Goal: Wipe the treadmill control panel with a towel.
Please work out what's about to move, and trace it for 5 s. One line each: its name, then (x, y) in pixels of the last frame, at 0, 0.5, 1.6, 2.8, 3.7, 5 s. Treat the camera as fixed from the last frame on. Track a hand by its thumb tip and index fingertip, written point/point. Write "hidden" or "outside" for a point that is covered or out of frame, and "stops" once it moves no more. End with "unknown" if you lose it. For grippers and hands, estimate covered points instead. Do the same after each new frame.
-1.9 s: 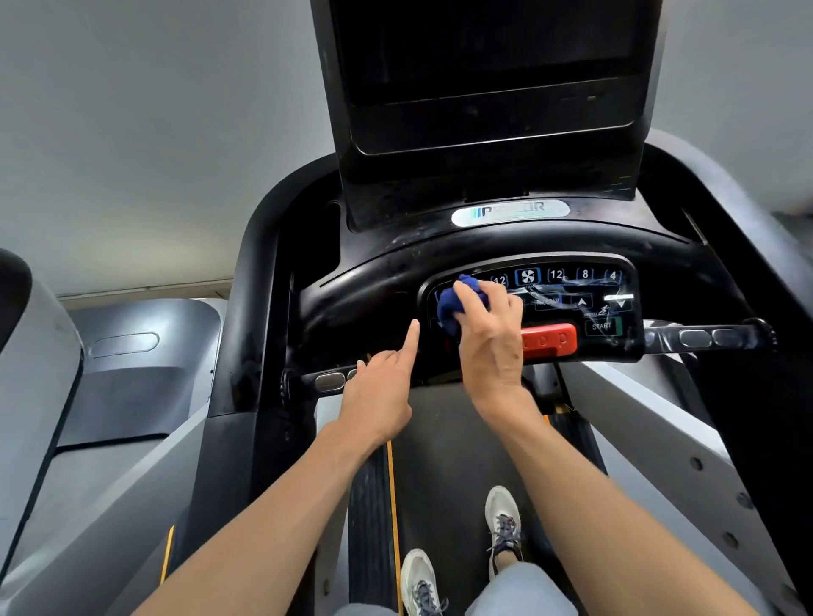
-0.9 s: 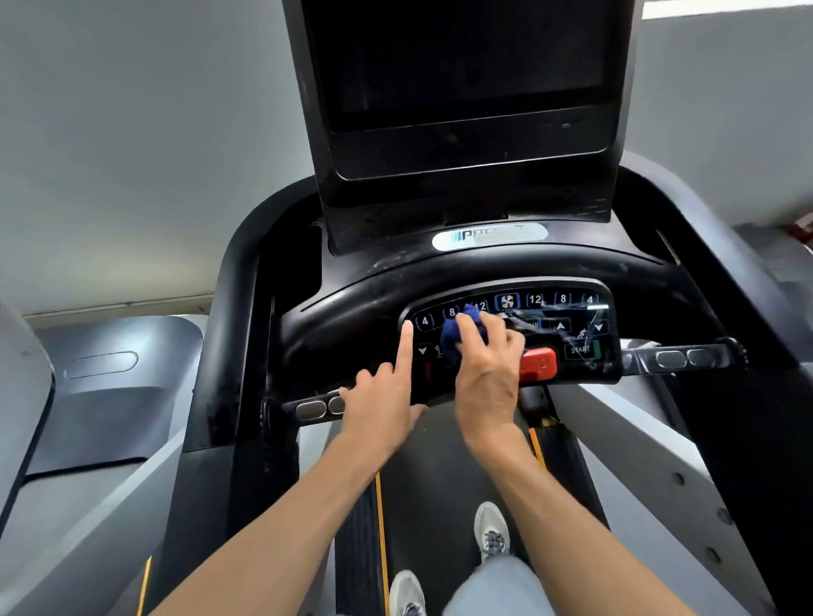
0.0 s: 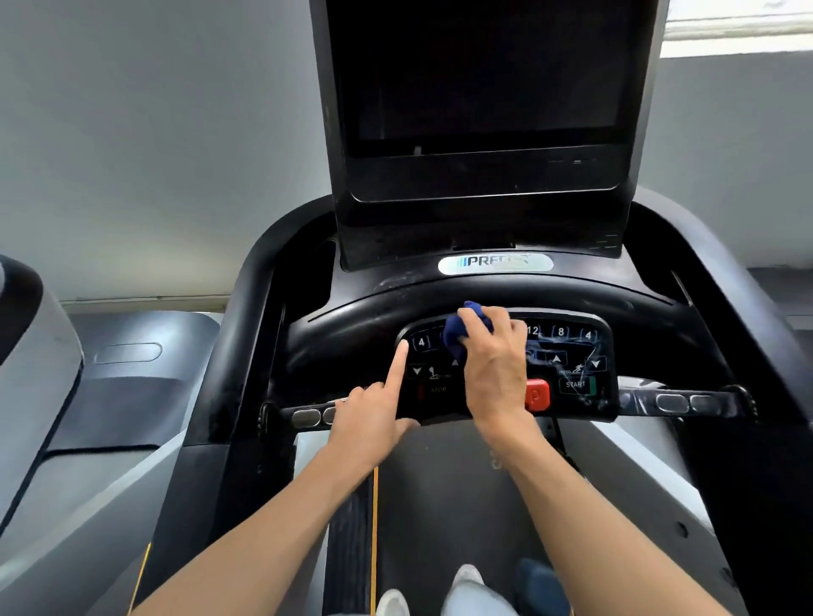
blue towel: (461, 328) (449, 354) (416, 279) (421, 269) (388, 270) (410, 274)
left hand: (419, 415)/(400, 337) (424, 412)/(395, 329) (379, 325)/(360, 293) (370, 340)/(358, 291) (360, 350)/(355, 293) (351, 352)/(355, 294)
right hand: (470, 348)/(465, 319) (462, 377)/(448, 350) (421, 286)/(417, 280) (426, 288)/(419, 281) (394, 286)/(380, 290) (425, 287)/(405, 287)

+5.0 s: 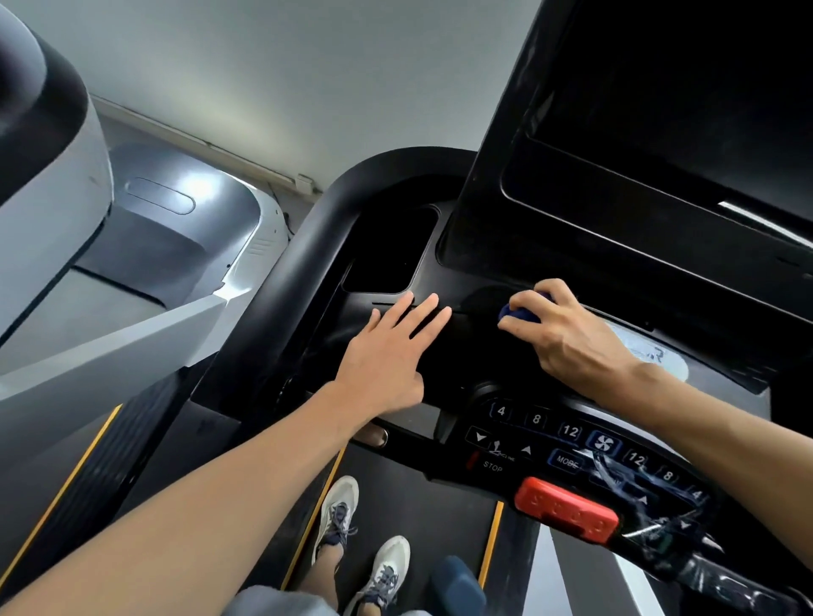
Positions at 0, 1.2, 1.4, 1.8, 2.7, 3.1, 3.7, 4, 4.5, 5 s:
blue towel: (520, 312) (614, 449) (574, 458) (627, 457) (642, 468) (687, 497) (728, 515) (734, 516) (644, 542) (633, 560)
left hand: (410, 368)/(444, 304) (457, 501)/(511, 389) (466, 500)/(514, 388) (503, 504)/(563, 403) (547, 533)/(607, 423) (541, 528)/(600, 423) (571, 550)/(629, 441) (565, 544)/(625, 441) stops
right hand: (529, 336)/(507, 326) (595, 466)/(623, 443) (549, 478)/(580, 445) (629, 492)/(638, 459) (629, 489)/(638, 457) (663, 511)/(681, 487) (715, 526)/(723, 505) (717, 529)/(724, 510) (632, 569)/(640, 534) (617, 573)/(641, 555)

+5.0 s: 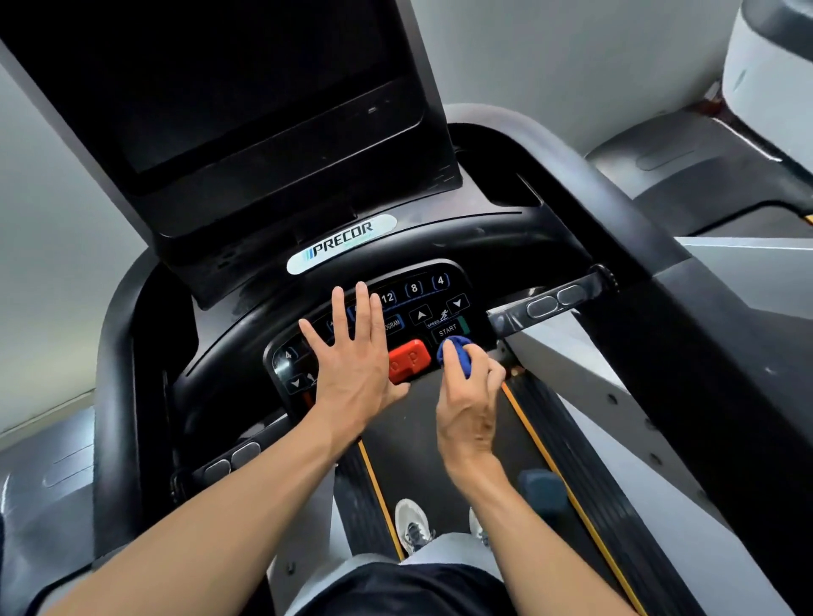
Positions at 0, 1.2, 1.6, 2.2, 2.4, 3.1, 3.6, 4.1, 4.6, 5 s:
blue towel: (456, 352) (399, 318) (349, 340) (410, 309) (466, 307) (520, 299) (505, 309) (560, 285) (598, 281) (608, 269)
left hand: (414, 387)/(365, 298) (354, 410)/(311, 324) (345, 404)/(285, 331) (335, 416)/(285, 334) (352, 405)/(301, 325) (468, 355)/(466, 271) (465, 356)/(465, 271) (499, 344)/(503, 285) (486, 339)/(517, 291) (488, 338)/(522, 292)
right hand: (458, 368)/(454, 344) (404, 340)/(394, 332) (350, 363)/(346, 354) (419, 329)/(401, 313) (470, 329)/(462, 305) (531, 324)/(519, 305) (504, 338)/(490, 319) (569, 317)/(553, 299) (598, 314)/(586, 287) (604, 300)/(600, 279)

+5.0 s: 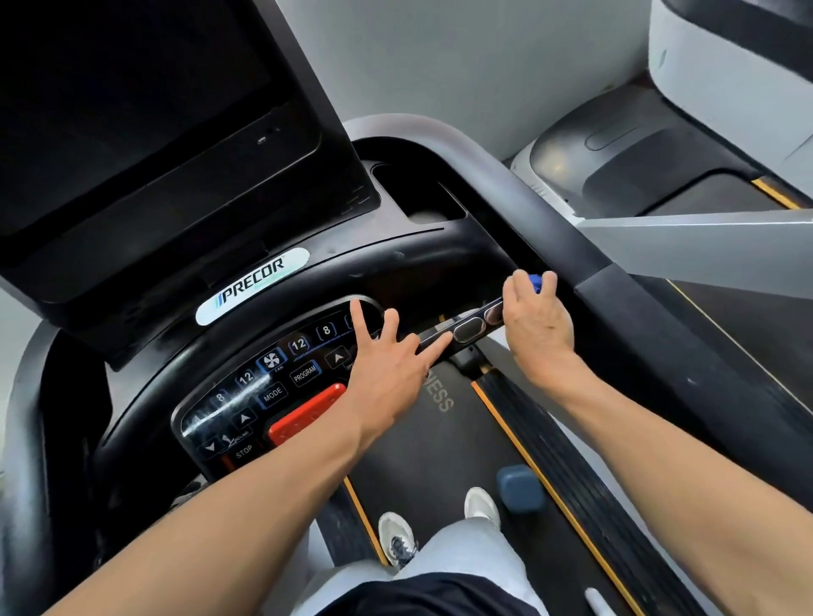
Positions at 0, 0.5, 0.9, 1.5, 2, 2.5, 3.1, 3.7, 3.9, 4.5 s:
blue towel: (532, 282) (532, 291) (485, 309) (444, 338) (450, 341) (479, 324) (497, 319) (419, 371) (409, 379) (321, 409)
left hand: (414, 371)/(443, 319) (414, 367)/(444, 318) (425, 374)/(415, 304) (414, 379)/(378, 290) (414, 376)/(379, 290) (415, 375)/(379, 290) (417, 376)/(379, 290) (364, 427)/(289, 333) (318, 463)/(233, 378) (294, 475)/(209, 428)
right hand: (532, 315)/(526, 293) (526, 317)/(516, 299) (501, 335)/(480, 318) (458, 374)/(436, 346) (468, 361)/(449, 346) (493, 347)/(476, 324) (515, 347)/(496, 320) (440, 385)/(409, 359) (418, 400)/(403, 361) (336, 434)/(300, 413)

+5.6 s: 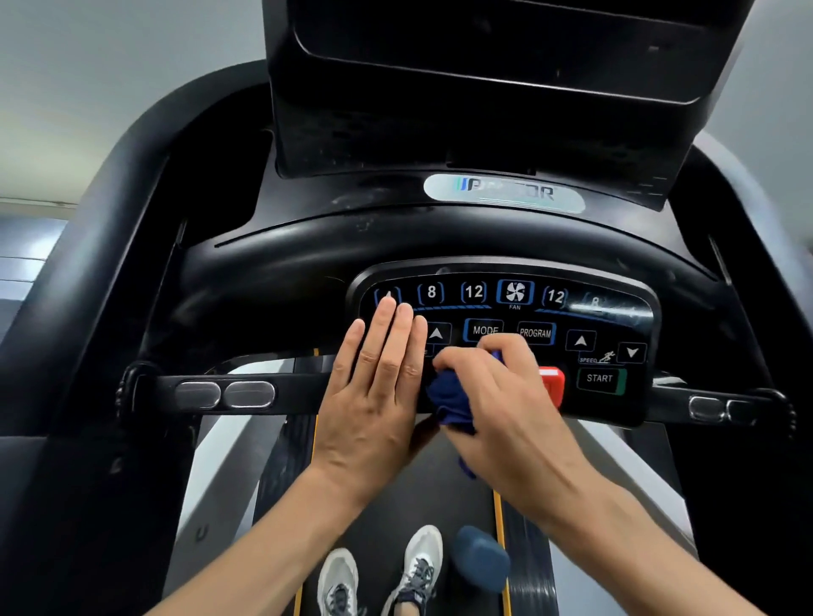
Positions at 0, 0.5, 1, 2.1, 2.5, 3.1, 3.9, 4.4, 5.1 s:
blue towel: (453, 396) (449, 407) (496, 448) (522, 432) (518, 432) (515, 429) (560, 436) (487, 446) (424, 428)
left hand: (444, 385)/(406, 315) (399, 371)/(403, 313) (411, 405)/(409, 316) (438, 406)/(409, 317) (439, 403)/(409, 317) (445, 407)/(478, 347) (452, 399)/(476, 346) (388, 405)/(420, 336) (378, 406)/(393, 336)
right hand: (450, 417)/(442, 367) (456, 420)/(450, 390) (491, 460)/(506, 429) (492, 444)/(526, 404) (490, 442)/(517, 402) (484, 443)/(527, 409) (543, 450)/(575, 402) (467, 454)/(510, 425) (421, 427)/(425, 419)

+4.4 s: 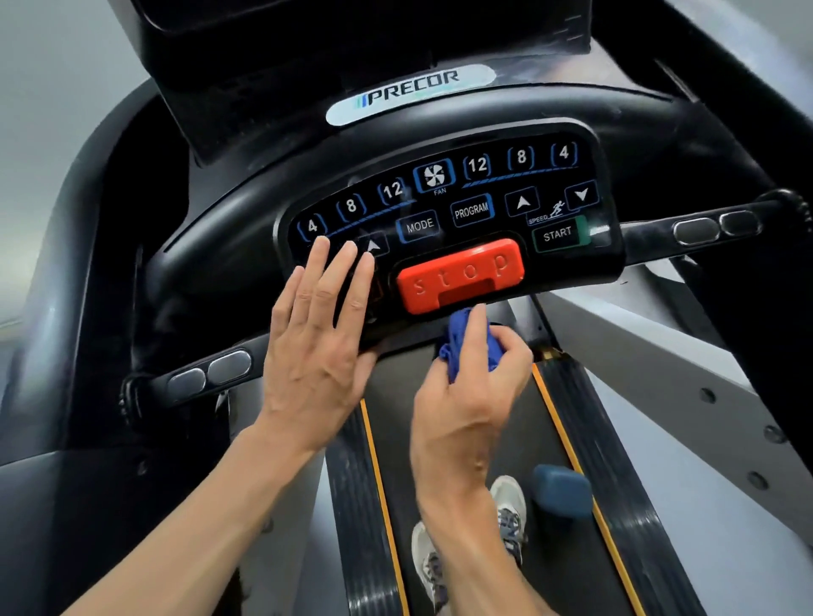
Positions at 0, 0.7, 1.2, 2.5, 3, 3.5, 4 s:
blue towel: (467, 342) (391, 339) (387, 323) (313, 331) (295, 194) (312, 109) (304, 118)
left hand: (362, 337)/(352, 251) (351, 341)/(329, 262) (326, 352)/(292, 277) (312, 352)/(256, 271) (221, 263)/(164, 195) (212, 183)/(197, 164) (265, 238)/(203, 181)
right hand: (452, 357)/(482, 313) (387, 339)/(388, 330) (377, 321)/(385, 299) (321, 328)/(319, 308) (304, 190)/(306, 155) (308, 137)/(307, 131) (331, 155)/(308, 146)

